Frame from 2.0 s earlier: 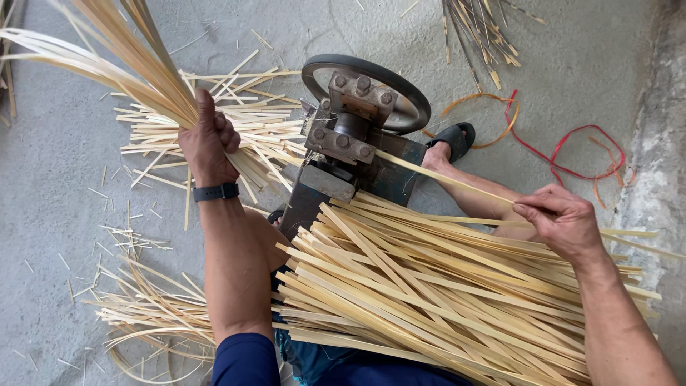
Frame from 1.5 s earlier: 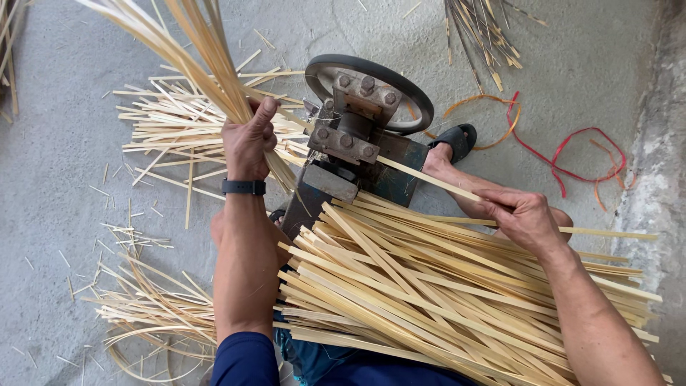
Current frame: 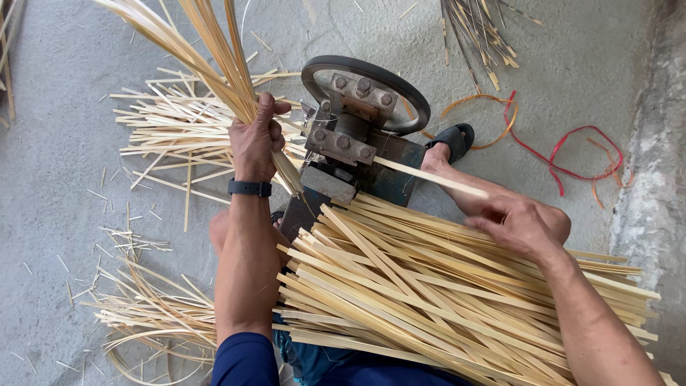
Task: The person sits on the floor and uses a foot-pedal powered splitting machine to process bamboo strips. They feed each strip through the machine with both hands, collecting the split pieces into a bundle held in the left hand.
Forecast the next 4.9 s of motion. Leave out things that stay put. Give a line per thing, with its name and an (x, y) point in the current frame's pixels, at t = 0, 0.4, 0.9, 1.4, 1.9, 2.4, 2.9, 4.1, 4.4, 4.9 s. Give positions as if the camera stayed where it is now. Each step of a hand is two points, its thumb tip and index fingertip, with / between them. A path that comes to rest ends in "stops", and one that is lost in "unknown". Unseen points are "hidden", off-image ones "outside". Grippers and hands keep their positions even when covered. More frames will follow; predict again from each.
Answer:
bundle of thin split bamboo strips: (230, 86) (217, 80) (192, 84) (218, 89) (207, 90) (206, 90) (218, 87) (180, 94) (188, 90) (208, 88)
flat bamboo strip: (397, 166) (136, 53) hidden hidden hidden hidden hidden hidden hidden hidden
flat bamboo strip: hidden (481, 221) (455, 188) hidden hidden hidden hidden hidden hidden hidden
flat bamboo strip: hidden hidden hidden hidden (493, 237) (519, 209) (509, 206) hidden hidden hidden
flat bamboo strip: hidden hidden hidden hidden hidden hidden hidden (491, 238) (518, 236) (518, 206)
left hand: (264, 94)/(271, 101) (250, 93)/(258, 103) (233, 94)/(237, 102) (258, 95)/(258, 99) (245, 95)/(245, 100) (245, 92)/(245, 97) (263, 93)/(258, 97) (195, 94)/(216, 98) (200, 93)/(227, 94) (247, 94)/(251, 97)
right hand: (470, 224)/(472, 210) (491, 224)/(488, 218) (474, 197)/(472, 187) (476, 240)/(473, 231) (488, 238)/(485, 230) (499, 208)/(501, 200) (475, 199)/(475, 190) (478, 240)/(477, 233) (493, 236)/(490, 229) (473, 197)/(475, 187)

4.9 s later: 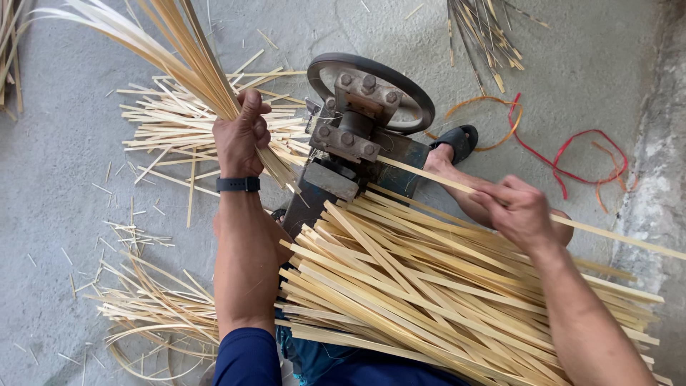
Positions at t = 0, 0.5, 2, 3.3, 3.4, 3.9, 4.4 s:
bundle of thin split bamboo strips: (212, 86) (239, 81) (240, 86) (215, 81) (194, 86) (219, 84) (237, 80)
flat bamboo strip: (520, 206) (393, 157) hidden hidden hidden hidden hidden
flat bamboo strip: hidden hidden hidden (516, 230) (526, 225) (452, 181) (227, 75)
left hand: (251, 92)/(255, 95) (274, 91)/(279, 95) (275, 95)/(276, 96) (242, 86)/(250, 96) (221, 85)/(234, 96) (255, 95)/(253, 101) (268, 88)/(274, 93)
right hand: (474, 196)/(476, 186) (465, 221)/(464, 213) (497, 221)/(495, 213) (484, 221)/(481, 213) (487, 212)/(486, 204) (423, 173)/(422, 167) (474, 235)/(471, 232)

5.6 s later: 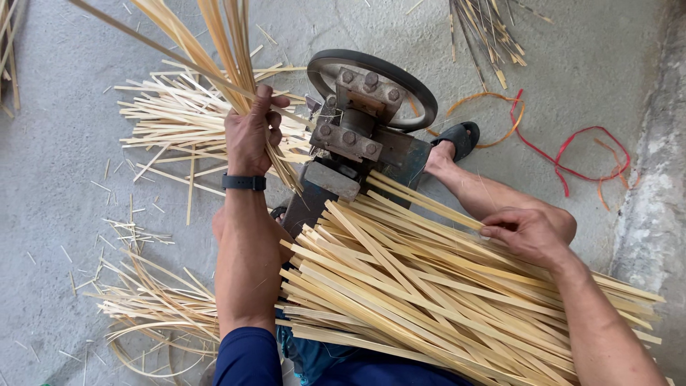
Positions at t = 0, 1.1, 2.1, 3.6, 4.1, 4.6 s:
bundle of thin split bamboo strips: (236, 80) (241, 83) (226, 80) (237, 85) (227, 83) (222, 84)
flat bamboo strip: (504, 235) (310, 126) hidden hidden hidden hidden
flat bamboo strip: hidden hidden hidden hidden (505, 255) (522, 213)
left hand: (262, 87)/(269, 96) (270, 89)/(275, 95) (264, 89)/(263, 92) (275, 93)/(267, 89) (260, 88)/(257, 88) (258, 89)/(256, 89)
right hand: (484, 234)/(481, 227) (473, 232)/(473, 218) (472, 224)/(477, 213) (476, 253)/(472, 241) (485, 263)/(483, 257) (527, 220)/(522, 213)

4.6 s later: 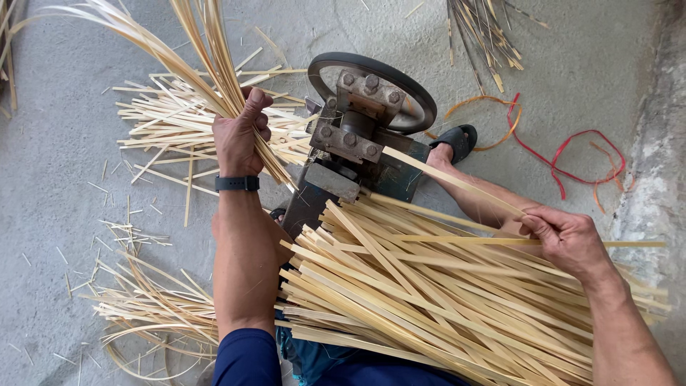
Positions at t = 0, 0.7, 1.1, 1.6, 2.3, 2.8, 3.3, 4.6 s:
bundle of thin split bamboo strips: (222, 86) (238, 85) (239, 84) (195, 84) (234, 83) (190, 86) (237, 86) (210, 90)
flat bamboo strip: (520, 213) (431, 178) (201, 72) hidden hidden hidden hidden hidden
flat bamboo strip: (520, 241) (506, 228) (515, 228) (509, 203) (186, 67) hidden hidden hidden
flat bamboo strip: hidden hidden hidden hidden (508, 231) (511, 204) (325, 131) hidden
left hand: (258, 91)/(255, 90) (277, 96)/(267, 92) (266, 90)/(267, 91) (232, 84)/(234, 92) (264, 88)/(265, 90) (223, 83)/(230, 91) (271, 93)/(268, 89) (217, 98)/(233, 93)
right hand: (525, 221)/(520, 213) (473, 202)/(472, 192) (518, 232)/(514, 229) (520, 211)/(523, 204) (493, 232)/(493, 222) (505, 209)/(509, 197) (474, 206)/(474, 189) (516, 213)/(515, 206)

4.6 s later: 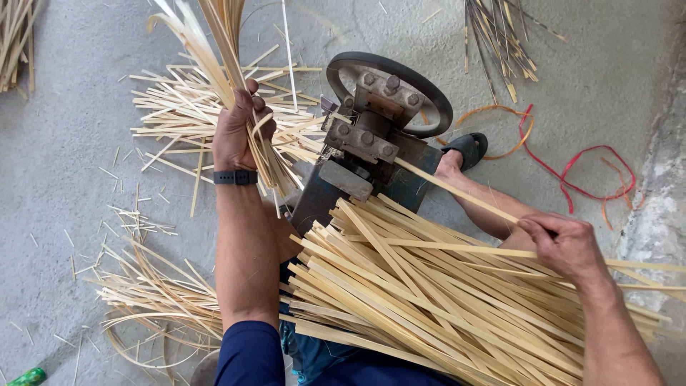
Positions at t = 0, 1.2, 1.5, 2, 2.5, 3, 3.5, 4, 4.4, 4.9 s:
bundle of thin split bamboo strips: (230, 81) (201, 74) (175, 85) (192, 109) (215, 109) (211, 145) (179, 179) (171, 201) (129, 246) (72, 329)
left hand: (237, 90)/(252, 86) (250, 80)/(246, 77) (252, 103)/(231, 95) (261, 188)/(238, 179) (265, 207)/(244, 202) (259, 226)/(248, 224) (253, 233)/(236, 224) (249, 244)/(234, 229) (190, 290)/(187, 275) (135, 324)/(117, 337)
right hand: (523, 223)/(523, 216) (486, 221)/(482, 206) (403, 91)/(393, 76) outside outside outside outside outside/(434, 22) (373, 5)/(363, 24) (436, 128)/(438, 138)

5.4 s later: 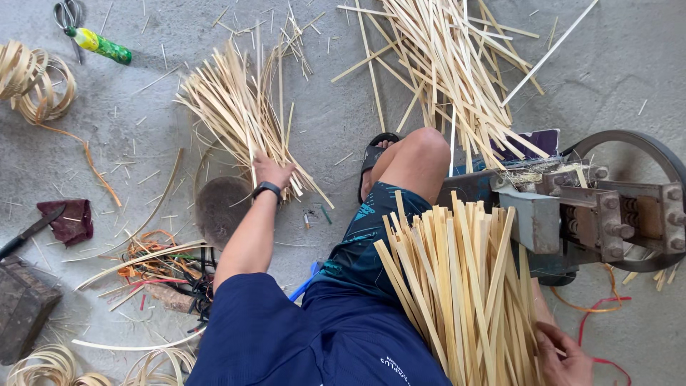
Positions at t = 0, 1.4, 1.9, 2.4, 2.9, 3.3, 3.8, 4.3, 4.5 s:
bundle of thin split bamboo strips: (238, 116) (248, 135) stops
flat bamboo strip: hidden hidden outside (555, 297) (659, 104) (531, 107) (464, 97) (451, 124) (451, 136)
left hand: (295, 160)/(250, 146) (566, 163)/(555, 151) (537, 153)/(528, 145) (566, 165)/(559, 155) (572, 151)/(581, 149) (522, 122)/(529, 131) (481, 94)/(465, 101) (484, 139)/(448, 144) (483, 152)/(465, 152)
right hand: (534, 320)/(541, 310) (528, 379)/(532, 368) outside outside outside/(520, 382) outside outside/(542, 383) (521, 384)/(530, 374) (524, 384)/(532, 374)

